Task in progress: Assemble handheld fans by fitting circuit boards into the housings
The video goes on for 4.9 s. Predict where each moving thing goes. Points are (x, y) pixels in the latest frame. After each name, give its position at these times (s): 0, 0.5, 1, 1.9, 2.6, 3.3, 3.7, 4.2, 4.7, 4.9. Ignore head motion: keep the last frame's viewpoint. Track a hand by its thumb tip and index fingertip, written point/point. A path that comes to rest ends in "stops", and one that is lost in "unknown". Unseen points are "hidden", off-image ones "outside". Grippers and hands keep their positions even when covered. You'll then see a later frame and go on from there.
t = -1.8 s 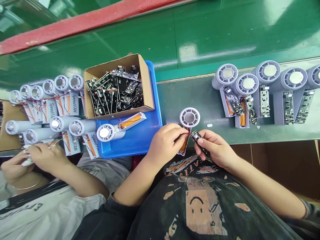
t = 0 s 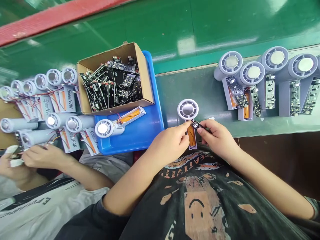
lavender fan housing: (190, 120) (195, 121) (197, 124) (198, 124) (196, 124) (200, 126) (204, 129) (197, 118) (200, 103) (200, 103)
black circuit board: (199, 127) (207, 127) (208, 128) (207, 128) (201, 126) (210, 129) (212, 133) (204, 123) (209, 113) (209, 113)
left hand: (184, 135)/(191, 122) (185, 120)/(191, 105) (194, 127)/(198, 108) (194, 126)/(200, 122) (189, 124)/(198, 110) (194, 125)/(198, 124) (198, 125)/(198, 131) (196, 124)/(205, 104) (170, 131)/(171, 117) (149, 138)/(153, 132)
right hand: (198, 128)/(198, 132) (203, 126)/(199, 119) (206, 130)/(200, 121) (209, 132)/(203, 120) (205, 131)/(200, 119) (209, 134)/(206, 122) (214, 140)/(215, 131) (203, 128)/(208, 127) (226, 127)/(230, 114) (221, 127)/(220, 117)

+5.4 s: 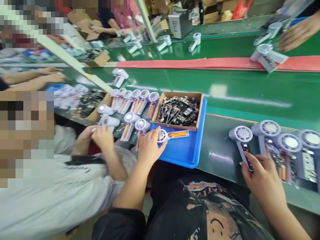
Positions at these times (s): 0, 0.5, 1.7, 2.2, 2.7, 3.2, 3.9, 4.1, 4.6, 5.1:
lavender fan housing: (245, 145) (241, 145) (238, 145) stops
lavender fan housing with orange battery: (170, 135) (172, 145) (177, 147) stops
left hand: (162, 142)/(158, 129) (169, 149)/(166, 133) (309, 204)/(299, 186) (315, 172)/(296, 166) (303, 173)/(287, 170) unknown
right hand: (240, 161)/(241, 152) (240, 165)/(246, 153) outside outside outside outside unknown

